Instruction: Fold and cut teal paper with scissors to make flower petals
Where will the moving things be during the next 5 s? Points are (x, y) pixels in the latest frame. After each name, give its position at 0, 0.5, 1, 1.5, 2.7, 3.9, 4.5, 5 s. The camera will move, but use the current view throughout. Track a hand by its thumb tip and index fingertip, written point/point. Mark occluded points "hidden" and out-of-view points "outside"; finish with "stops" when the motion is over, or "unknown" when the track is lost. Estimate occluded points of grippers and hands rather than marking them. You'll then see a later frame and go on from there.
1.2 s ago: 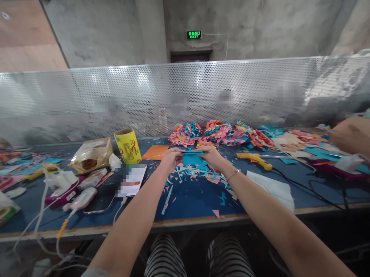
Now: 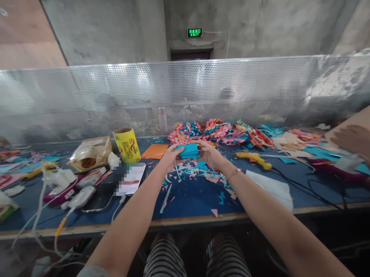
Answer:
teal paper sheet: (189, 152) (187, 147) (191, 153) (190, 154) (189, 154) (190, 159) stops
left hand: (185, 146)/(185, 145) (183, 149)/(184, 148) (184, 152)/(183, 152) (180, 149)/(182, 151) (187, 151)/(185, 153) (188, 149)/(186, 153) (190, 153)/(187, 158) (191, 156)/(187, 158)
right hand: (198, 149)/(191, 142) (190, 152)/(189, 145) (190, 153)/(189, 150) (193, 154)/(188, 152) (190, 157)/(189, 150) (193, 154)/(196, 158) (189, 156)/(198, 159) (190, 154)/(197, 158)

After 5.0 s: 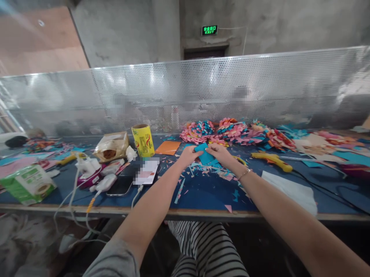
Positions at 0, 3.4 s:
teal paper sheet: (205, 156) (208, 148)
left hand: (205, 151)/(201, 153) (115, 163)/(111, 164)
right hand: (204, 149)/(211, 154) (211, 146)/(217, 150)

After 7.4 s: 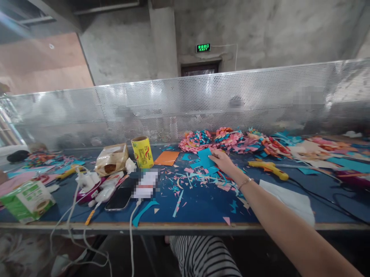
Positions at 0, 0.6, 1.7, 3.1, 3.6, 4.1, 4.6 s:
left hand: (210, 244)/(218, 251) (193, 150)/(191, 148) (191, 152)/(193, 152) (195, 156)/(192, 156) (197, 156)/(195, 154) (202, 156)/(200, 154) (202, 155)/(200, 152)
right hand: (208, 156)/(216, 159) (205, 155)/(212, 159) (204, 156)/(200, 152) (207, 157)/(215, 141) (199, 163)/(205, 145) (200, 163)/(202, 145) (205, 159)/(204, 144)

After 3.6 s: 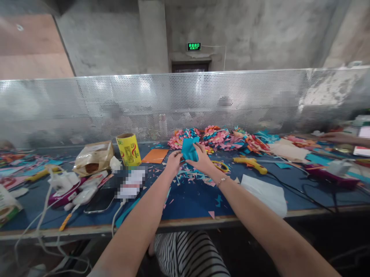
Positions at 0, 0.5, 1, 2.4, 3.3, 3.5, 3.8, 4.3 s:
left hand: (185, 154)/(183, 152) (190, 154)/(188, 152) (189, 153)/(188, 150) (180, 150)/(179, 148) (174, 149)/(173, 148) (179, 149)/(177, 148) (188, 152)/(184, 147) (181, 150)/(181, 150)
right hand: (187, 160)/(192, 143) (187, 161)/(190, 143) (193, 157)/(191, 142) (202, 149)/(201, 143) (204, 147)/(201, 147) (198, 153)/(200, 145) (198, 154)/(198, 139) (193, 161)/(188, 153)

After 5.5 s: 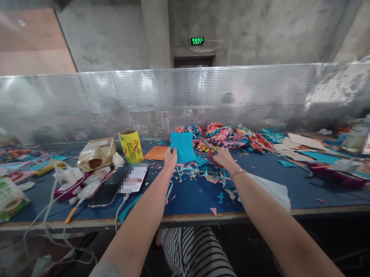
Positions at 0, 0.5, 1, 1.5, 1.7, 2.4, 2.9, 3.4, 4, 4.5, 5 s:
teal paper sheet: (183, 147) (192, 152) (194, 153) (195, 148) (185, 142) (182, 138) (184, 139) (185, 138) (184, 139) (183, 139) (187, 140)
red and yellow scissors: (212, 152) (213, 148) (211, 151) (215, 147) (213, 149) (204, 153) (206, 156) (207, 156) stops
left hand: (177, 147)/(177, 149) (184, 150)/(182, 154) (187, 148)/(188, 151) (193, 154)/(193, 150) (183, 148)/(181, 145) (179, 145)/(178, 145) (181, 145)/(180, 145) (181, 145)/(179, 144) (180, 144)/(179, 144) (179, 144)/(178, 143) (182, 145)/(181, 144)
right hand: (210, 154)/(216, 151) (203, 144)/(207, 147) (202, 150)/(207, 145) (204, 146)/(212, 146) (202, 147)/(210, 146) (197, 157)/(203, 153) (197, 158)/(203, 159) (197, 159)/(205, 162) stops

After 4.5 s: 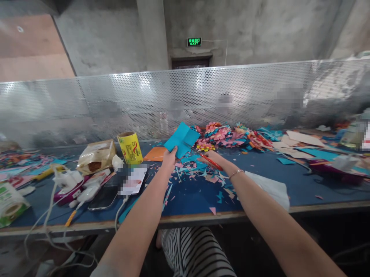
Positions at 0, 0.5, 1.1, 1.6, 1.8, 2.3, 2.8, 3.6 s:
teal paper sheet: (182, 140) (185, 141) (187, 143) (186, 143) (187, 142) (189, 143) (192, 144) (194, 147)
left hand: (178, 145)/(177, 144) (181, 146)/(180, 145) (183, 147)/(182, 147) (183, 147)/(181, 147) (184, 147)/(181, 147) (186, 148)/(184, 149) (189, 149)/(187, 152) (192, 151)/(187, 153)

